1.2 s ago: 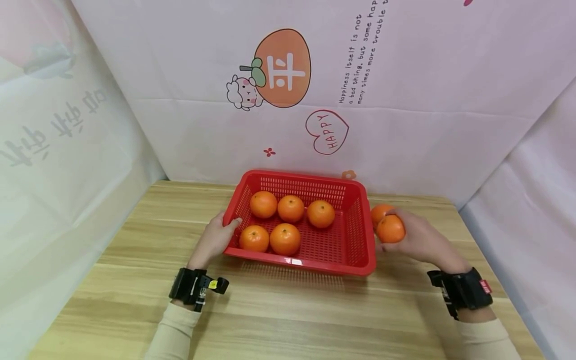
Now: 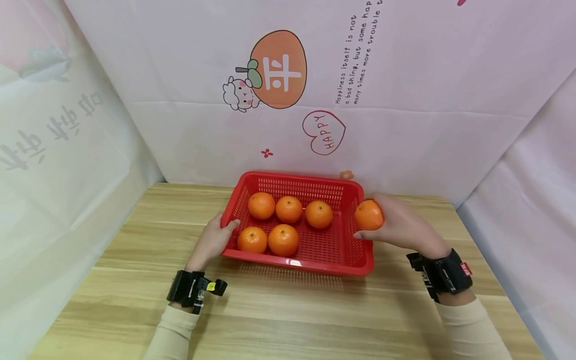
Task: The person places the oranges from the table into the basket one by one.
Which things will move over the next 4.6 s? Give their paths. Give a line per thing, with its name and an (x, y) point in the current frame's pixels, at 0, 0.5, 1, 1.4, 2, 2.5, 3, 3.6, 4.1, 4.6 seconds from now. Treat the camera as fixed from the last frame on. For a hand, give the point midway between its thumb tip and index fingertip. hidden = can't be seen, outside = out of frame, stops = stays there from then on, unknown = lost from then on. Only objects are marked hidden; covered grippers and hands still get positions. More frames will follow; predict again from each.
orange: (369, 215) (353, 211) (335, 221) (324, 229) (317, 235) (315, 240) (314, 243) (335, 246) stops
right hand: (362, 221) (346, 217) (331, 226) (323, 236) (318, 241) (315, 243) (314, 248) (326, 244) (338, 222) (354, 217)

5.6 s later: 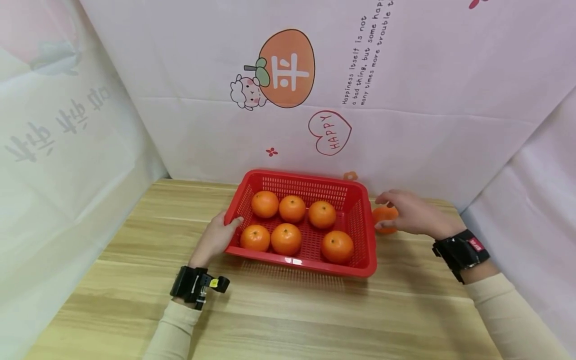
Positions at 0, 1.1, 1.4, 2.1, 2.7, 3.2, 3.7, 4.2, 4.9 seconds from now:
right hand: (381, 217) (388, 218) (386, 224) (384, 230) (384, 230) (384, 230) (387, 227) (388, 223) (386, 215)

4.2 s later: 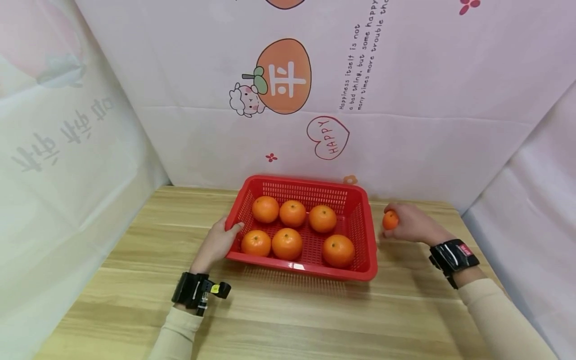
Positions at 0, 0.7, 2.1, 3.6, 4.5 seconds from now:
orange: (392, 220) (391, 213) (379, 207) (318, 223) (310, 229)
right hand: (388, 225) (386, 218) (372, 212) (312, 229) (305, 235)

